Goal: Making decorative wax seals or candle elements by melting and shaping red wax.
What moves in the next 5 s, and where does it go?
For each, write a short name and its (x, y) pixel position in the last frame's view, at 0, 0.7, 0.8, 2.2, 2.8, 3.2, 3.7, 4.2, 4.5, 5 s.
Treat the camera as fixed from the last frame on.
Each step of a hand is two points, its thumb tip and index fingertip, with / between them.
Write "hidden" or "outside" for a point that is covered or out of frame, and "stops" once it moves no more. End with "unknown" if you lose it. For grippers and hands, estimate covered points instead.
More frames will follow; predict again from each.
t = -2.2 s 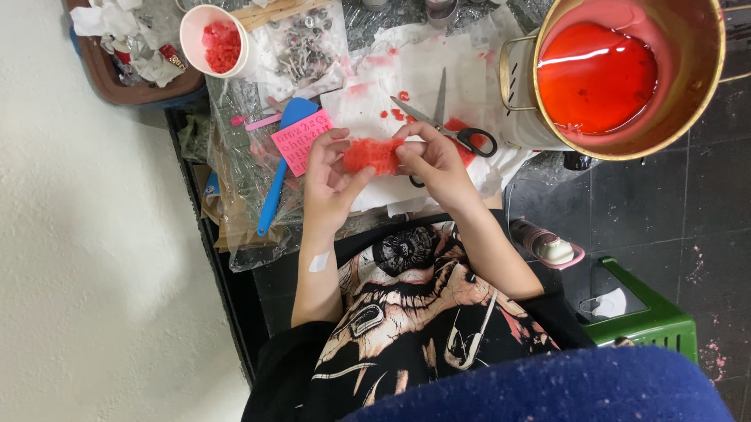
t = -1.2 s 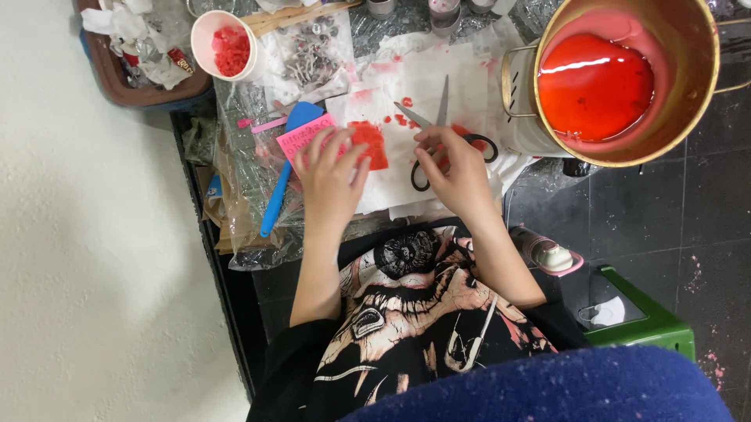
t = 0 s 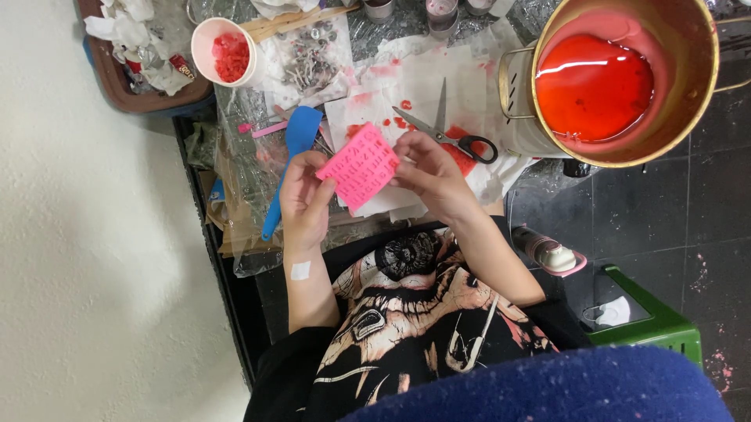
pink silicone alphabet mold: (360, 166) (377, 180) (378, 180) (381, 185) (389, 186) (375, 187) (360, 191) (368, 203) stops
tiny red wax letter: (388, 158) (391, 158) (391, 160) (390, 170) (399, 170) (394, 179) (386, 185) (391, 197) stops
left hand: (334, 181)/(321, 161) (378, 180)/(376, 164) (379, 180)/(375, 162) (374, 174)/(375, 174) (384, 177)/(388, 169) (381, 181)/(382, 176) (371, 196)/(359, 167) (383, 207)/(366, 182) (381, 207)/(365, 179) (380, 204)/(361, 176)
right hand: (400, 167)/(399, 147) (406, 166)/(406, 146) (405, 167)/(407, 146) (405, 169)/(422, 155) (409, 168)/(423, 158) (405, 175)/(398, 175) (402, 177)/(388, 183) (400, 187)/(395, 192) (395, 187)/(388, 194) (391, 188)/(388, 197)

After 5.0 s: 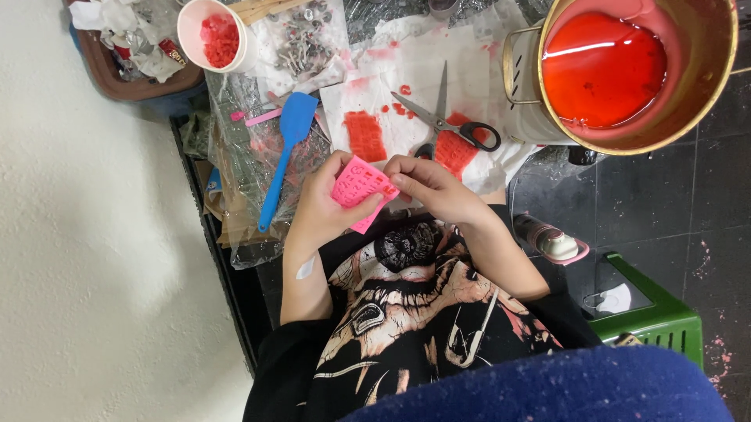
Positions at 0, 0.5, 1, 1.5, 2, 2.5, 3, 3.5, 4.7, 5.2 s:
pink silicone alphabet mold: (364, 193) (390, 161) (394, 154) (396, 156) (398, 156) (400, 155) (400, 155) (396, 152) (401, 152) (397, 146)
tiny red wax letter: (387, 190) (395, 172) (394, 172) (392, 176) (394, 176) (394, 177) (393, 179) (392, 175) stops
left hand: (380, 198)/(360, 168) (390, 183)/(370, 150) (398, 176)/(386, 159) (397, 182)/(386, 167) (395, 184)/(386, 168) (387, 180)/(387, 172) (385, 183)/(388, 178) (394, 183)/(389, 166) (396, 179)/(385, 171) (397, 173)/(378, 159)
right hand: (392, 181)/(388, 190) (402, 164)/(395, 163) (403, 167)/(397, 162) (402, 172)/(399, 166) (400, 171)/(398, 165) (401, 173)/(402, 165) (400, 176)/(403, 167) (403, 172)/(406, 165) (403, 173)/(397, 168) (402, 169)/(395, 166)

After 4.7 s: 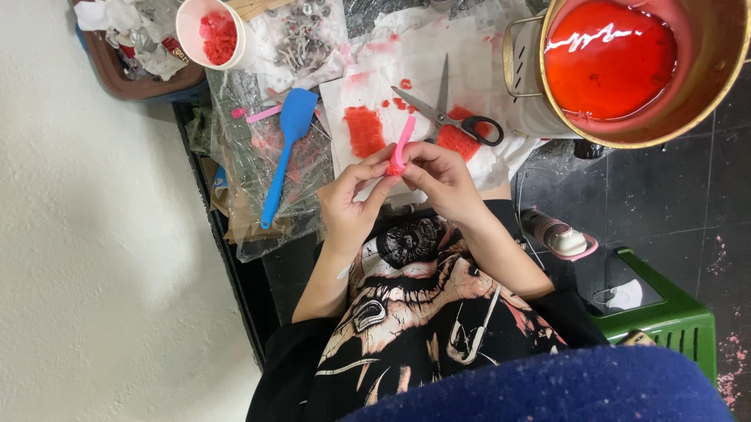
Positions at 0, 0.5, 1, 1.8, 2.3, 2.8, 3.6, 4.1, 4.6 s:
pink silicone alphabet mold: (400, 148) (397, 142) (396, 142) (392, 140) (397, 142) (393, 145) (395, 124) stops
tiny red wax letter: (394, 170) (390, 166) (388, 166) (386, 164) (390, 168) (391, 172) (389, 160) (387, 152) (388, 147)
left hand: (396, 175)/(385, 167) (396, 169)/(377, 155) (393, 168)/(382, 149) (388, 172)/(380, 162) (396, 169)/(385, 163) (395, 172)/(385, 168) (363, 157)/(370, 160) (371, 164)/(373, 157) (365, 151)/(361, 128)
right hand: (404, 169)/(398, 164) (402, 165)/(395, 162) (402, 166)/(395, 161) (398, 167)/(392, 159) (402, 167)/(395, 163) (400, 170)/(395, 164) (432, 143)/(430, 124) (428, 147)/(392, 150) (425, 138)/(378, 143)

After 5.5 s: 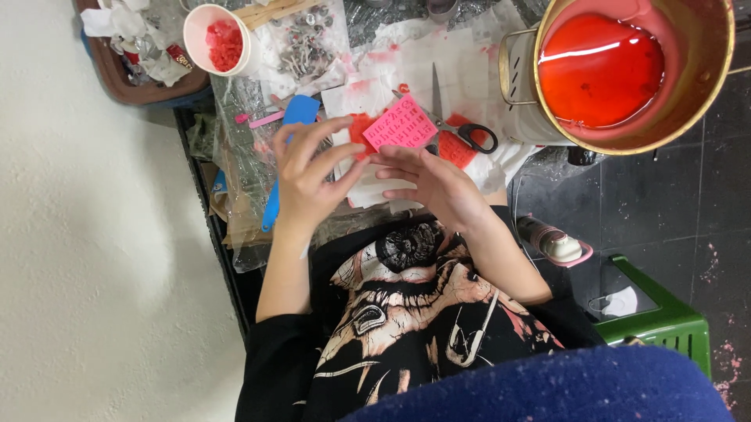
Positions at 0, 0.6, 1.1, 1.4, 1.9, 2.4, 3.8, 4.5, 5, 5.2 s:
pink silicone alphabet mold: (400, 127) (400, 127) (398, 135) (395, 143) (393, 173) (388, 172) (405, 181) (405, 177) (411, 175) (406, 184)
left hand: (363, 158)/(356, 149) (232, 56)/(210, 39) (390, 164)/(369, 125) (386, 161)/(368, 136) (385, 162)/(390, 150) (379, 162)/(385, 150) (390, 172)/(393, 157) (405, 179)/(404, 163) (410, 182)/(409, 164) (397, 179)/(396, 162)
right hand: (427, 150)/(385, 149) (421, 161)/(389, 156) (416, 151)/(432, 115) (417, 150)/(427, 125) (419, 149)/(419, 141) (423, 151)/(420, 143) (667, 102)/(674, 83) (423, 179)/(432, 162) (426, 176)/(437, 171) (548, 145)/(554, 147)

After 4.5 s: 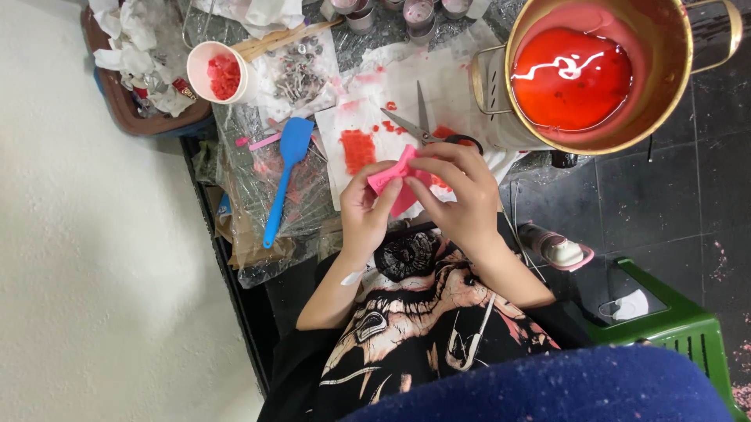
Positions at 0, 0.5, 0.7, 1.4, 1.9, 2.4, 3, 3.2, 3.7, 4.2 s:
pink silicone alphabet mold: (395, 179) (401, 176) (400, 187) (402, 196) (400, 204) (403, 205) (406, 206) (394, 201) (253, 190) (283, 188)
left hand: (397, 182)/(396, 167) (402, 185)/(400, 168) (390, 183)/(388, 167) (394, 186)/(399, 175) (396, 188)/(402, 183) (401, 192)/(404, 185) (403, 198)/(406, 191) (390, 193)/(394, 184) (237, 175)/(226, 160) (261, 180)/(246, 172)
right hand: (411, 179)/(417, 162) (414, 175)/(423, 170) (524, 139)/(529, 140) (423, 170)/(422, 157) (423, 177)/(426, 169) (420, 184)/(420, 171) (426, 178)/(432, 172) (495, 141)/(497, 142) (594, 110)/(592, 91) (617, 100)/(622, 96)

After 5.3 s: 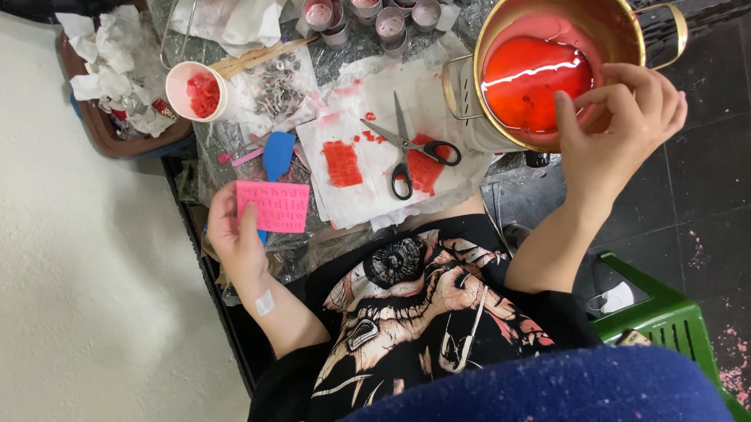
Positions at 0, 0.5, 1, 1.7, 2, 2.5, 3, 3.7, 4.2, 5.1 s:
pink silicone alphabet mold: (272, 206) (456, 110) (564, 105) (573, 99) (560, 92) (544, 92) (555, 73) (541, 83) (554, 68) (553, 54)
left hand: (253, 202)/(239, 184) (439, 86)/(440, 54) (540, 88)/(541, 75) (522, 102)/(520, 55) (520, 96)/(526, 53) (518, 86)/(526, 80) (525, 99)/(530, 95) (518, 102)/(516, 97) (518, 85)/(512, 85) (522, 98)/(517, 92)
right hand: (556, 101)/(576, 108) (604, 85)/(594, 60) (580, 103)/(586, 90) (570, 119)/(590, 135) (550, 125)/(571, 128) (518, 142)/(562, 122) (540, 108)/(558, 97) (525, 110)/(551, 82) (544, 99)/(557, 88) (542, 98)/(563, 83)

